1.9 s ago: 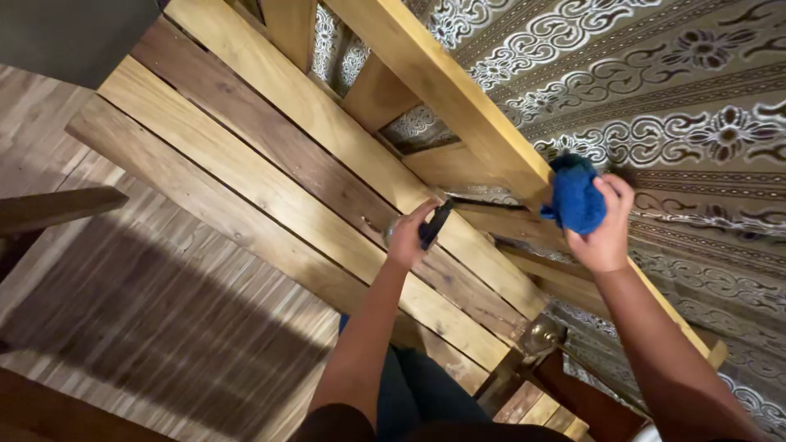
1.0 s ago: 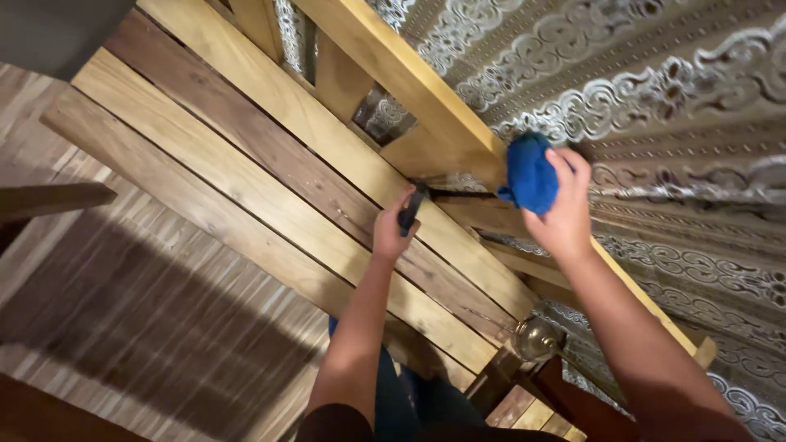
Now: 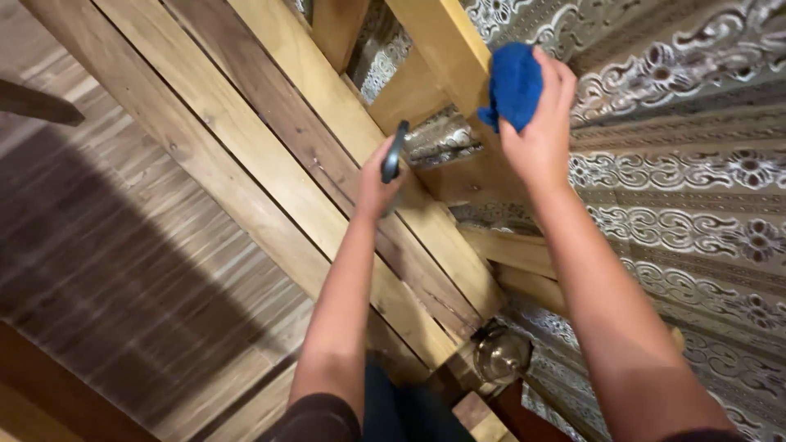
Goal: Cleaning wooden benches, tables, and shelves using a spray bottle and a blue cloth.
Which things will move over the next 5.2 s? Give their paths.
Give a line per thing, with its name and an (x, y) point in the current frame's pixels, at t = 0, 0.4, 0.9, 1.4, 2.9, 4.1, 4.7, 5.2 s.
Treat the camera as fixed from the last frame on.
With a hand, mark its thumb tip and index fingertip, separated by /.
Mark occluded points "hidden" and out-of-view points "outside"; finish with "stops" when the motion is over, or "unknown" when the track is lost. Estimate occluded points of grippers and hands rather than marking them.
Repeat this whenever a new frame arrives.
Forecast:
spray bottle with black trigger: (393, 160) (385, 158) (375, 190) (326, 229) (326, 238) (419, 244) (364, 264) (365, 266)
blue cloth: (513, 86) (519, 86) (508, 91) (374, 110) (364, 92) (508, 250) (422, 181) (516, 174)
left hand: (404, 174)/(393, 136) (393, 172)/(385, 136) (382, 204)/(379, 166) (332, 219)/(321, 198) (336, 229)/(326, 213) (424, 248)/(428, 221) (373, 254)/(366, 237) (373, 257)/(366, 238)
right hand: (512, 117)/(540, 53) (518, 116)/(543, 58) (492, 128)/(498, 71) (371, 139)/(356, 115) (351, 114)/(342, 98) (506, 270)/(522, 247) (417, 200)/(404, 181) (513, 199)/(529, 180)

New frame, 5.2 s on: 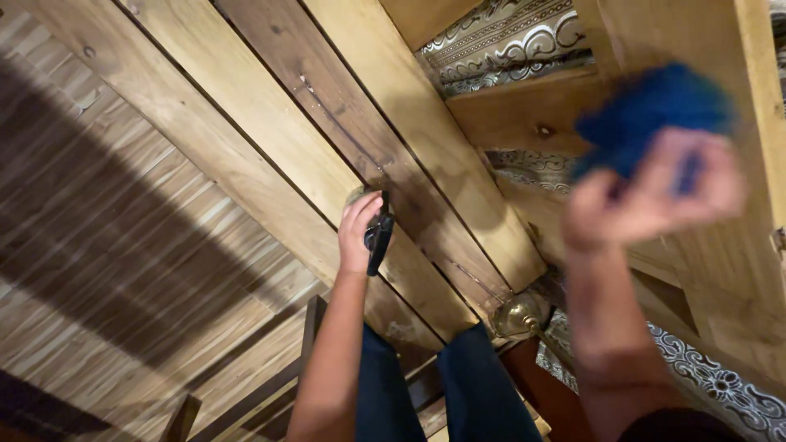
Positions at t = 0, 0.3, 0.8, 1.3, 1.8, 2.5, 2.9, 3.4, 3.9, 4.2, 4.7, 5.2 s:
spray bottle with black trigger: (377, 236) (380, 235) (374, 228) (379, 227) (521, 273) (472, 281) (433, 268) (432, 261) (426, 265) (420, 257) (551, 331) (570, 335)
blue cloth: (651, 120) (455, 101) (599, 141) (463, 145) (497, 288) (753, 329) (541, 216) (706, 291) (518, 200) (515, 219) (613, 355) (752, 401)
left hand: (387, 223)/(379, 199) (389, 222)/(381, 198) (384, 224)/(375, 193) (390, 222)/(387, 188) (521, 285)/(544, 251) (477, 282)/(491, 251) (441, 260)/(448, 240) (440, 261)/(444, 233) (435, 263)/(436, 238) (431, 251)/(424, 228) (551, 341)/(573, 309) (571, 341)/(594, 320)
right hand: (634, 165)/(681, 134) (461, 141)/(441, 99) (582, 160)/(606, 146) (469, 173)/(451, 140) (497, 295)/(511, 265) (701, 336)/(764, 352) (521, 234)/(512, 213) (682, 303)/(707, 308) (499, 219)/(492, 197) (507, 239)/(501, 215) (601, 370)/(645, 361) (712, 403)/outside

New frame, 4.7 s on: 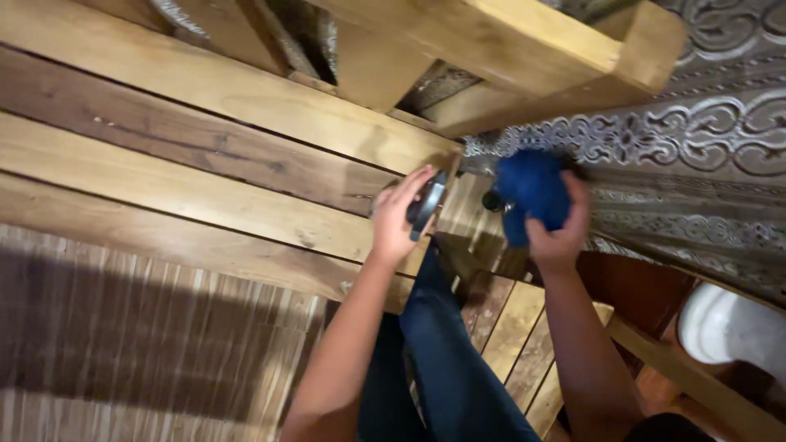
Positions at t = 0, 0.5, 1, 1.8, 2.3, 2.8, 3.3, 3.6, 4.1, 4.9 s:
spray bottle with black trigger: (422, 206) (448, 198) (387, 221) (374, 225) (376, 227) (302, 281) (216, 426) outside outside outside
blue cloth: (533, 193) (638, 141) (454, 135) (576, 105) (434, 133) (415, 221) (320, 316) (223, 411) outside outside
left hand: (434, 216)/(429, 170) (456, 204)/(461, 168) (399, 218)/(389, 186) (385, 222)/(379, 189) (386, 224)/(380, 193) (320, 284)/(285, 251) (230, 410)/(171, 397) outside outside outside
right hand: (535, 216)/(567, 178) (611, 175)/(722, 158) (448, 160)/(430, 134) (546, 128)/(541, 132) (440, 160)/(423, 144) (417, 213)/(414, 214) (312, 306)/(302, 299) (214, 409)/(216, 395) outside outside

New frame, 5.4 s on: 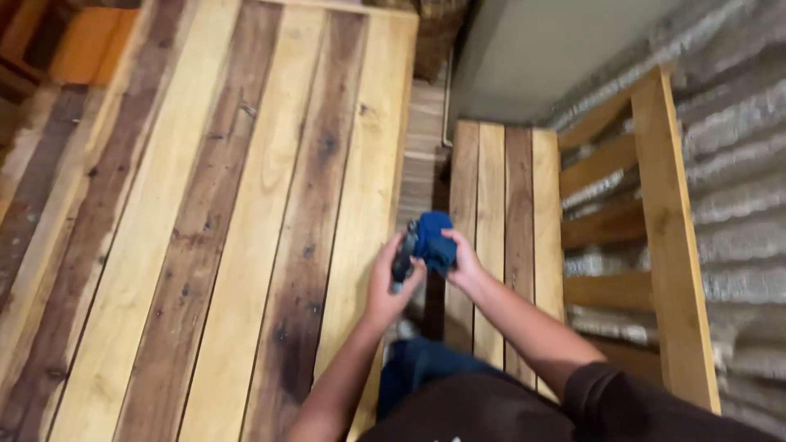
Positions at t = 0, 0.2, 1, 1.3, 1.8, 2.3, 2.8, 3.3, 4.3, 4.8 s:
spray bottle with black trigger: (403, 259) (411, 260) (495, 201) (503, 188) (500, 189) (480, 184) (456, 188) (442, 174) (454, 141) (452, 139)
blue cloth: (435, 241) (453, 251) (519, 267) (523, 261) (516, 257) (505, 259) (501, 242) (465, 165) (505, 119) (517, 186)
left hand: (421, 264)/(407, 234) (428, 263)/(414, 230) (501, 209)/(507, 187) (509, 195)/(517, 176) (511, 192)/(511, 177) (485, 188)/(483, 173) (461, 195)/(456, 179) (449, 180)/(443, 165) (458, 145)/(454, 127) (457, 140)/(450, 125)
right hand: (443, 231)/(427, 230) (466, 240)/(449, 241) (525, 258)/(525, 259) (525, 254)/(530, 256) (519, 252)/(522, 254) (507, 253)/(513, 254) (498, 242)/(514, 234) (455, 180)/(453, 159) (494, 123)/(503, 110) (506, 193)/(515, 178)

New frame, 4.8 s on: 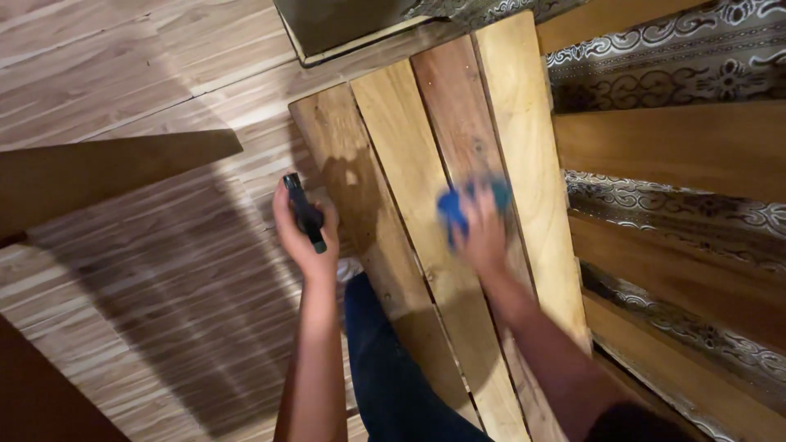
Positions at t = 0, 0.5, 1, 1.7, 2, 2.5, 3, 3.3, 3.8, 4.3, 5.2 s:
spray bottle with black trigger: (307, 216) (313, 222) (323, 232) (401, 300) (457, 327) (457, 347) (409, 349) (380, 362) (351, 339) (346, 328) (356, 329)
blue cloth: (470, 205) (513, 213) (511, 41) (551, 277) (548, 263) (545, 262) (546, 258) (532, 281) (376, 210) (435, 364) (524, 336)
left hand: (318, 205)/(284, 185) (320, 212)/(290, 189) (329, 221)/(305, 197) (401, 307)/(409, 270) (476, 333)/(480, 296) (480, 350)/(482, 319) (424, 357)/(408, 330) (385, 362)/(372, 345) (365, 341)/(340, 321) (360, 329)/(335, 312) (367, 333)/(350, 316)
right hand: (455, 223)/(463, 191) (494, 227)/(511, 196) (493, 57)/(509, 10) (532, 287)/(557, 266) (529, 277)/(555, 256) (524, 274)/(552, 251) (524, 269)/(552, 247) (518, 299)/(531, 273) (355, 240)/(346, 207) (430, 396)/(415, 375) (503, 345)/(517, 321)

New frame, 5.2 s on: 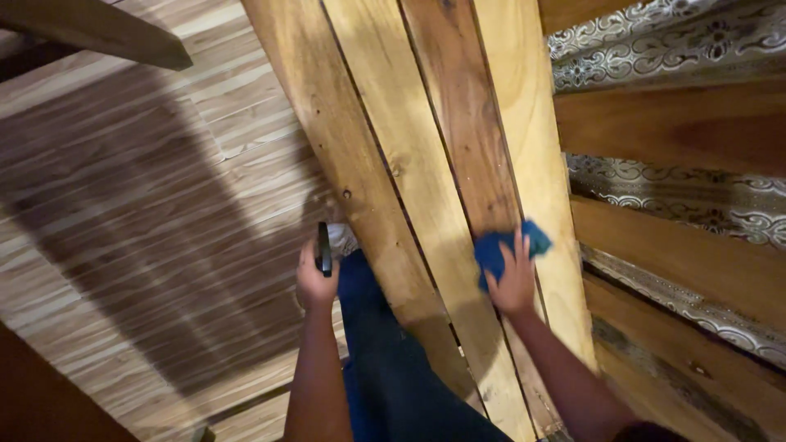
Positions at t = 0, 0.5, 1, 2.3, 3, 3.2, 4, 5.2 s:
spray bottle with black trigger: (322, 254) (304, 220) (274, 198) (470, 347) (464, 348) (447, 349) (380, 354) (375, 322)
blue cloth: (508, 253) (519, 219) (530, 183) (554, 278) (550, 274) (551, 273) (454, 339) (457, 199)
left hand: (335, 259)/(315, 239) (323, 219)/(292, 199) (296, 188)/(255, 167) (488, 353)/(490, 320) (484, 350)/(481, 321) (466, 352)/(459, 324) (393, 357)/(374, 333) (385, 324)/(367, 304)

